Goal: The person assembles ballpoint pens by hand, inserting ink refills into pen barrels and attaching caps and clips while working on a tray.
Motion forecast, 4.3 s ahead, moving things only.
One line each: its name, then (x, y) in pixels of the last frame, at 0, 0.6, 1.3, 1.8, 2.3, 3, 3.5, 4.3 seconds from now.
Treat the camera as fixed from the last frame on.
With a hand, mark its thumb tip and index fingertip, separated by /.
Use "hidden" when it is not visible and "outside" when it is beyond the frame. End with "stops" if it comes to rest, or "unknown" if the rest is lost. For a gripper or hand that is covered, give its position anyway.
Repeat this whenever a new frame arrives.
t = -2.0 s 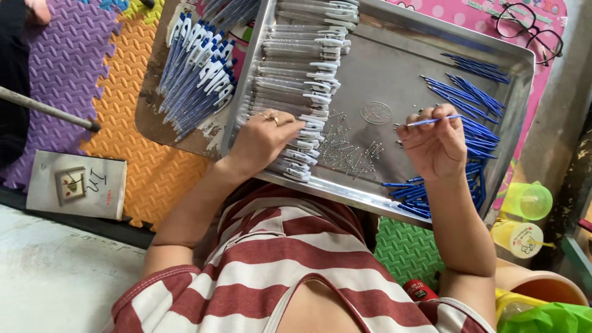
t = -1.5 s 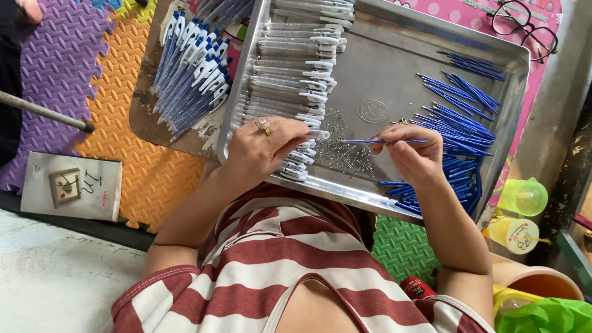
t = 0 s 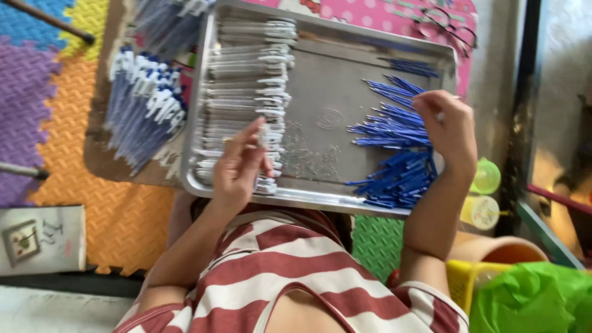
clear pen barrel with white clip: (265, 148) (252, 160) (261, 165) (261, 164) (274, 165) (307, 178) (306, 166) (320, 168)
blue pen plunger: hidden hidden hidden (316, 172) (319, 172) (340, 153) (335, 136) (349, 137)
left hand: (260, 152)/(258, 121) (247, 153)/(243, 129) (257, 160)/(261, 142) (268, 173)/(271, 146) (293, 175)/(296, 150) (311, 191)/(324, 174) (310, 177)/(321, 159) (316, 193)/(328, 203)
right hand: (413, 102)/(412, 98) (404, 145)/(408, 141) (406, 167)/(404, 160) (326, 174)/(315, 167) (329, 177)/(321, 172) (339, 151)/(337, 149) (333, 139)/(325, 141) (355, 158)/(330, 119)

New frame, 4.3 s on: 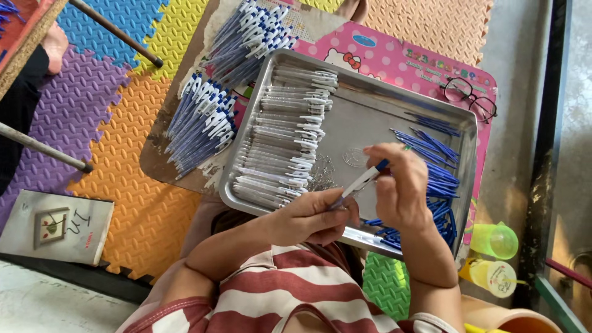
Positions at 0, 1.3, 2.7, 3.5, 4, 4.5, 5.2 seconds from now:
clear pen barrel with white clip: (351, 191) (347, 194) (193, 87) hidden hidden hidden hidden
blue pen plunger: (381, 166) (367, 183) hidden hidden hidden hidden hidden
left hand: (344, 213)/(354, 223) (341, 197)/(349, 193) (190, 98)/(185, 94) (242, 26)/(241, 11) (231, 33)/(238, 16) (245, 35)/(251, 19) (320, 76)/(322, 72)
right hand: (386, 183)/(366, 148) (328, 195)/(310, 176) (472, 138)/(494, 120) (466, 137)/(484, 122) (463, 140)/(481, 125) (462, 142)/(479, 126) (430, 150)/(431, 140)

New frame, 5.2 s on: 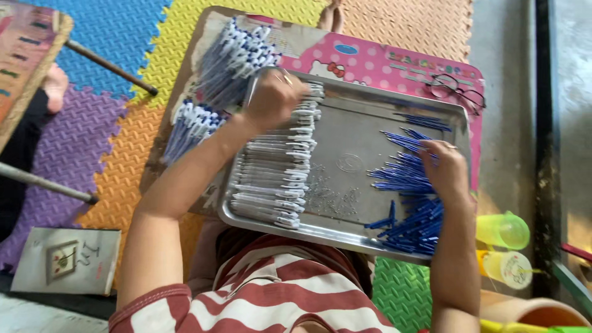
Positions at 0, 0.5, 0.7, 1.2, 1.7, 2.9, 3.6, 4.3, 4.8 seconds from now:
blue ink refill: hidden hidden hidden (414, 159) (401, 207) (392, 192) (359, 198) (365, 205) (341, 207)
clear pen barrel with white clip: hidden hidden hidden hidden hidden hidden hidden (289, 191) (302, 212)
left hand: (301, 92)/(302, 88) (326, 180)/(328, 178) (325, 186)/(327, 184) (325, 181)/(333, 183) (327, 202)/(327, 195) (272, 182)/(280, 176) (276, 182)/(282, 176) (288, 189)/(294, 190) (300, 215)/(308, 208)
right hand: (419, 151)/(419, 141) (414, 150)/(414, 151) (416, 150)/(418, 148) (416, 157)/(402, 143) (401, 211)/(408, 211) (388, 189)/(389, 187) (359, 200)/(362, 197) (366, 208)/(370, 205) (332, 211)/(340, 198)

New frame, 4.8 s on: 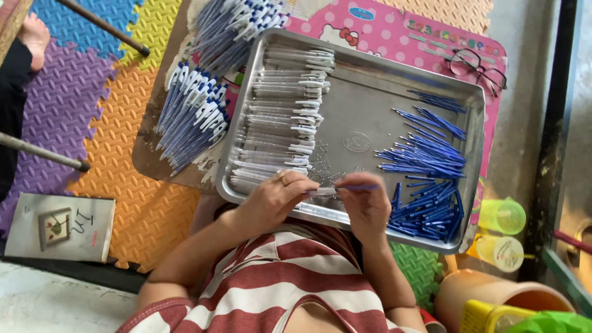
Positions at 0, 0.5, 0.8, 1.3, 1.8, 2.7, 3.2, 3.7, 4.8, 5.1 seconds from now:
clear pen barrel with white clip: (310, 191) (302, 191) (301, 190) (325, 192) (319, 193) (321, 205) (325, 194) (316, 191) (336, 181) (337, 186)
blue pen plunger: hidden hidden hidden (370, 204) (359, 203) (355, 180) (347, 170) (333, 168) (359, 156) (362, 168)
left hand: (307, 195)/(317, 187) (299, 200)/(305, 189) (300, 198)/(303, 184) (335, 201)/(337, 192) (333, 207)/(342, 187) (327, 214)/(351, 201) (328, 208)/(351, 188) (328, 203)/(347, 196) (332, 193)/(347, 193) (328, 195)/(335, 197)
right hand: (341, 192)/(351, 179) (335, 198)/(339, 171) (393, 191)/(409, 176) (362, 208)/(372, 207) (385, 219)/(384, 211) (356, 179)/(357, 166) (342, 172)/(338, 161) (343, 187)/(326, 156) (367, 181)/(297, 174) (366, 154)/(307, 187)

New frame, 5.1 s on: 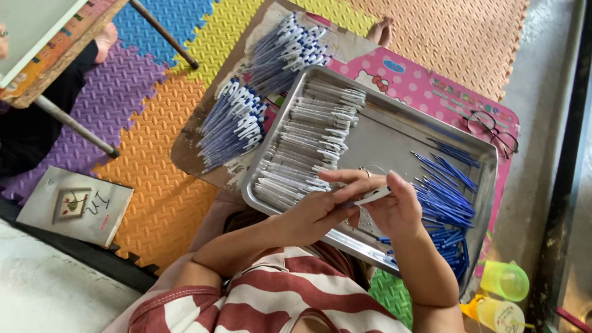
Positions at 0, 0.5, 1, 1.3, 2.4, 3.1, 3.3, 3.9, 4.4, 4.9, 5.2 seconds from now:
clear pen barrel with white clip: (367, 199) (358, 194) (224, 107) (217, 96) hidden (223, 107) stops
blue ink refill: hidden hidden hidden hidden hidden hidden hidden (469, 183) (400, 195) (373, 192) (375, 186)
small metal spring: hidden hidden hidden hidden hidden hidden hidden hidden (356, 191) (341, 188) (353, 193)
left hand: (354, 209)/(358, 213) (349, 207)/(360, 213) (232, 115)/(237, 97) (232, 106)/(231, 91) (335, 172)/(342, 166) (343, 176)/(346, 180) (342, 187)/(345, 184) (357, 173)/(363, 170) (356, 195)/(356, 179) (360, 190)/(365, 179) (364, 192)/(371, 163)
right hand: (396, 176)/(336, 198) (333, 208)/(328, 174) (378, 179)/(369, 150) (389, 175)/(378, 151) (465, 157)/(458, 155) (440, 166)/(441, 164) (438, 165)/(441, 163) (456, 181)/(452, 170) (403, 199)/(408, 196) (371, 197)/(375, 193) (388, 184)/(385, 178)

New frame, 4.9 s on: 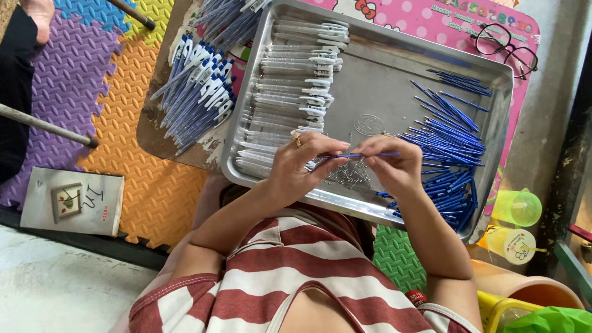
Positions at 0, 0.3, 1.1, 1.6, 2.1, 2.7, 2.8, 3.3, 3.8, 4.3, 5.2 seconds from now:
blue ink refill: (361, 155) (366, 144) (397, 126) (370, 134) (363, 142) hidden hidden hidden hidden hidden hidden
small metal spring: (324, 156) (342, 155) (371, 132) (337, 139) hidden hidden hidden hidden hidden hidden hidden
clear pen barrel with white clip: hidden hidden (290, 133) (297, 139) (307, 150) (328, 154) (312, 147) (282, 134) (283, 136) (320, 152) (328, 160)
blue pen plunger: hidden hidden hidden hidden hidden hidden hidden (408, 155) (436, 168) (411, 166) (394, 165)
left hand: (345, 157)/(347, 145) (349, 159)/(352, 125) (284, 134)/(292, 133) (289, 139)/(303, 136) (294, 155)/(311, 148) (325, 162)/(330, 137) (306, 150)/(311, 125) (277, 143)/(281, 116) (284, 148)/(282, 120) (314, 166)/(316, 141) (332, 176)/(349, 157)
right hand: (361, 159)/(365, 154) (381, 140)/(376, 134) (406, 128)/(404, 119) (380, 137)/(381, 129) (361, 147)/(366, 137) (377, 145)/(370, 107) (393, 129)/(386, 109) (416, 161)/(419, 153) (435, 174)/(439, 169) (421, 177)/(421, 170) (418, 164)/(411, 155)

